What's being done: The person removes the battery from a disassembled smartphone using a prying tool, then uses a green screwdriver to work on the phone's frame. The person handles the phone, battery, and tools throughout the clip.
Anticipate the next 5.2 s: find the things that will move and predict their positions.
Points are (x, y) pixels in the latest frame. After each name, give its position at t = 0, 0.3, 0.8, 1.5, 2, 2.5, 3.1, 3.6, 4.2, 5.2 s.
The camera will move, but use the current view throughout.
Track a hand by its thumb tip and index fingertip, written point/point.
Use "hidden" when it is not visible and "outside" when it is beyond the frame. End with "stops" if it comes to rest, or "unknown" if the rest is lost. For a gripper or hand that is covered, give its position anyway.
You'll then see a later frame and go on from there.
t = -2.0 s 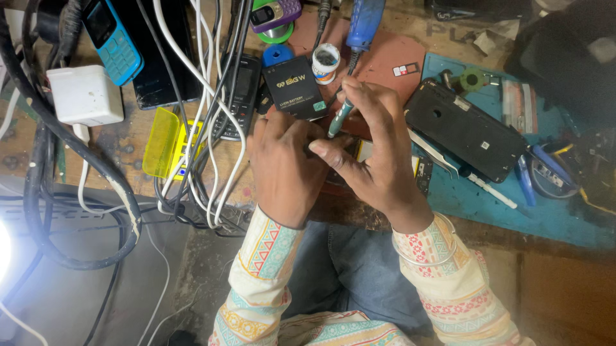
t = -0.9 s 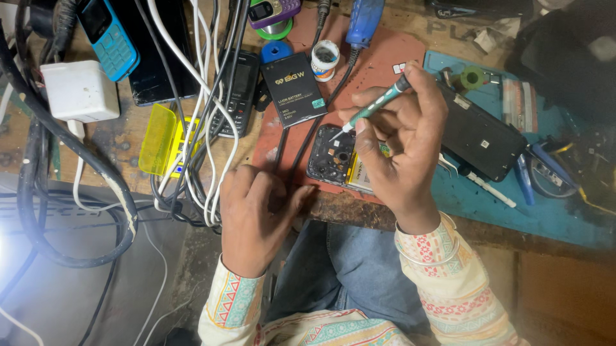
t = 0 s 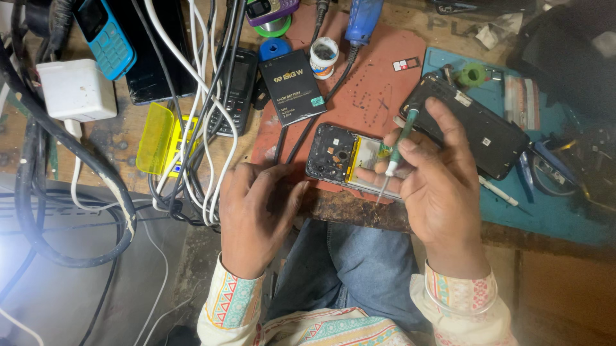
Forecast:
green precision screwdriver: (400, 147) (427, 142) (413, 151) (467, 157) (525, 208) (546, 223) hidden hidden hidden hidden
smartphone frame with circuit board: (364, 163) (364, 163) (371, 164) (402, 162) (503, 149) (516, 151) (513, 151) (359, 176) stops
black phone back cover: (476, 128) (476, 128) (476, 128) (476, 128) (476, 128) (476, 128) (476, 128) (476, 128) (465, 120) (513, 140)
small black motherboard cover: (331, 153) (331, 153) (331, 152) (364, 131) hidden hidden (501, 107) (327, 155) (332, 153) hidden
white phone battery with yellow edges: (373, 166) (373, 166) (381, 168) (414, 174) hidden hidden (518, 175) (368, 181) (374, 182) (374, 183)
yellow-backed phone display panel: hidden hidden hidden hidden (504, 138) (518, 143) hidden hidden hidden hidden
left hand: (303, 187)/(291, 167) (312, 192)/(297, 159) (312, 194)/(294, 166) (308, 193)/(287, 168) (443, 190)/(494, 167) (431, 175)/(509, 155) (439, 208)/(415, 156) (359, 213)/(332, 148) (351, 142)/(341, 120) (418, 103)/(409, 102)
right hand: (411, 147)/(427, 98) (429, 156)/(429, 108) (385, 209)/(409, 129) (422, 179)/(421, 166) (546, 217)/(541, 176) (549, 216)/(556, 179) (527, 195)/(529, 176) (391, 187)/(414, 158) (452, 164)/(523, 84) (501, 184)/(593, 109)

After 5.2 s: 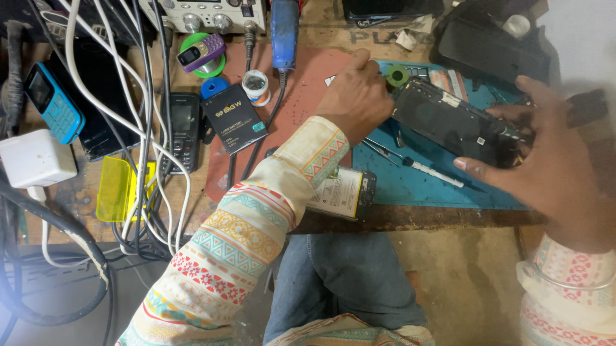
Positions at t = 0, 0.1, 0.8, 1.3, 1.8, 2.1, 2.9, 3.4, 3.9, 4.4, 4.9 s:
green precision screwdriver: hidden hidden hidden hidden (465, 166) (411, 175) (343, 154) (327, 153) (329, 142) (325, 152) (345, 140)
black phone back cover: (456, 125) (450, 125) (402, 113) (387, 105) stops
left hand: (373, 106)/(365, 107) (367, 92)/(362, 83) (373, 97)/(369, 91) (381, 102)/(390, 81) (290, 179)/(268, 133) (307, 213)/(256, 171) (305, 215)/(261, 169) (302, 201)/(279, 169) (320, 172)/(300, 152) (315, 176)/(306, 162) (318, 208)/(265, 168)
right hand: (463, 166)/(524, 83) (457, 168)/(514, 85) (391, 139)/(417, 62) (583, 91)/(590, 80) (470, 174)/(452, 178) (423, 163)/(401, 174) (341, 168)/(362, 125) (335, 166)/(346, 131) (327, 157)/(347, 115) (323, 178)/(336, 126) (339, 157)/(370, 109)

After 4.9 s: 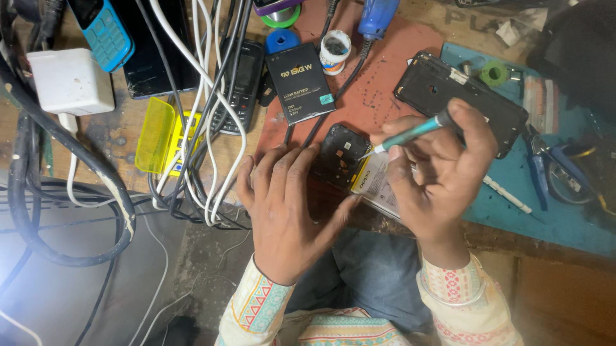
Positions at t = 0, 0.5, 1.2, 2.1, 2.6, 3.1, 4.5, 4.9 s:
green precision screwdriver: (409, 135) (442, 142) (422, 149) (421, 131) (398, 115) (558, 76) hidden hidden
small black motherboard cover: (341, 156) (341, 156) (341, 156) (341, 156) (344, 154) (488, 82) (481, 94) (479, 95)
left hand: (355, 199)/(312, 145) (347, 196)/(309, 143) (350, 190)/(312, 135) (354, 178)/(320, 126) (359, 188)/(315, 129) (357, 205)/(311, 140) (445, 95)/(445, 83) (436, 87)/(445, 84)
right hand: (394, 150)/(453, 107) (444, 147)/(488, 92) (432, 151)/(435, 110) (424, 134)/(440, 83) (366, 134)/(373, 102) (522, 76)/(528, 64) (491, 109)/(510, 92) (487, 109)/(494, 104)

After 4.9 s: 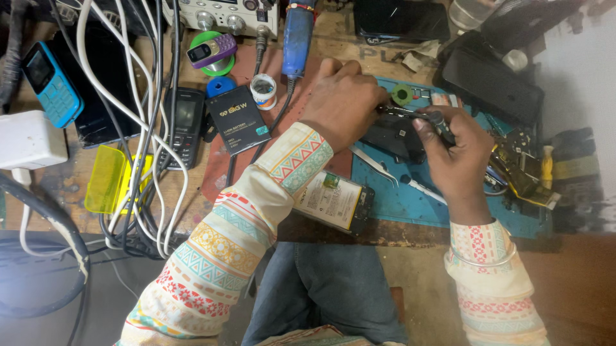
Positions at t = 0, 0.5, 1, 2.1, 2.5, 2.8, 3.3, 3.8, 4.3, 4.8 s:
smartphone frame with circuit board: (322, 197) (322, 197) (322, 197) (324, 193) (302, 188) (309, 189) (317, 190) (322, 192) (313, 190) (297, 175)
small black motherboard cover: (404, 112) (423, 101) (413, 118) (405, 119) stops
white phone battery with yellow edges: (330, 199) (330, 199) (330, 199) (331, 200) (308, 202) (313, 204) (320, 208) (323, 211) (315, 207) (303, 192)
left hand: (375, 110)/(382, 106) (327, 66)/(336, 51) (325, 282)/(318, 274) (321, 260)/(331, 240) (261, 199)/(322, 167) (265, 191)/(332, 168) (277, 194)/(338, 169) (281, 194)/(347, 173) (269, 190)/(337, 171) (260, 191)/(320, 161)
right hand: (420, 124)/(425, 119) (442, 112)/(453, 97) (445, 121)/(463, 108) (328, 235)/(383, 155) (355, 246)/(377, 178) (551, 201)/(480, 148) (390, 205)/(399, 142) (392, 187)/(394, 130) (461, 150)/(506, 117) (327, 199)/(334, 173)

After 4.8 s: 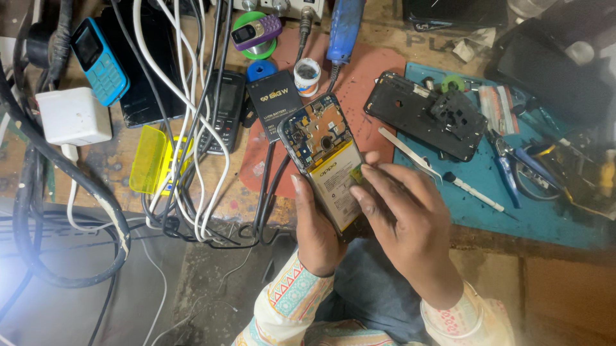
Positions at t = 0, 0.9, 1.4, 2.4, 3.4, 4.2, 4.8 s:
smartphone frame with circuit board: (329, 165) (321, 164) (384, 188) (347, 202) (333, 207) (302, 196) (283, 199)
white phone battery with yellow edges: (340, 184) (337, 179) (390, 179) (353, 166) (381, 179) (396, 199) (390, 189)
left hand: (291, 179)/(352, 153) (281, 183)/(324, 148) (306, 159)/(377, 147) (349, 215)/(365, 150) (311, 214)/(349, 180) (272, 203)/(324, 169) (247, 204)/(297, 162)
right hand: (360, 192)/(369, 166) (360, 196)/(394, 149) (405, 136)/(437, 73) (353, 186)/(364, 216) (415, 177)/(396, 166) (397, 207)/(406, 206) (409, 194)/(408, 174)

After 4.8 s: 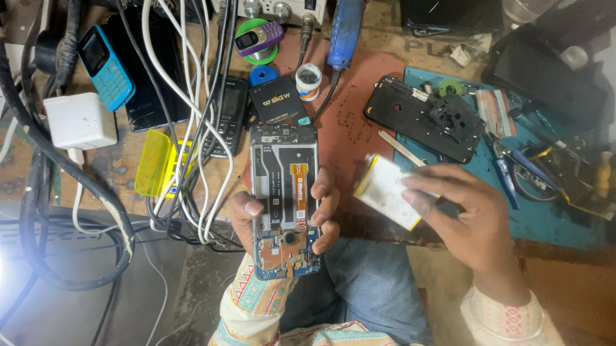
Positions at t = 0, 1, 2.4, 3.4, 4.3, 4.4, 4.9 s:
smartphone frame with circuit board: (285, 202) (355, 161) (346, 192) (333, 179) (403, 145) (386, 152) (355, 161)
white phone battery with yellow edges: (390, 191) hidden hidden (355, 153) (355, 153) (355, 153) hidden
yellow-backed phone display panel: hidden hidden hidden (310, 189) (293, 183) (283, 185) (272, 200)
left hand: (250, 207)/(299, 165) (267, 157)/(338, 136) (302, 170)/(377, 166) (279, 178)/(350, 156) (236, 177)/(299, 143) (222, 180)/(289, 145) (211, 198)/(277, 155)
right hand: (409, 197)/(407, 177) (413, 189)/(424, 163) (407, 195)/(428, 136) (348, 253)/(361, 216) (457, 197)/(419, 173) (446, 189)/(409, 165) (395, 184)/(389, 177)

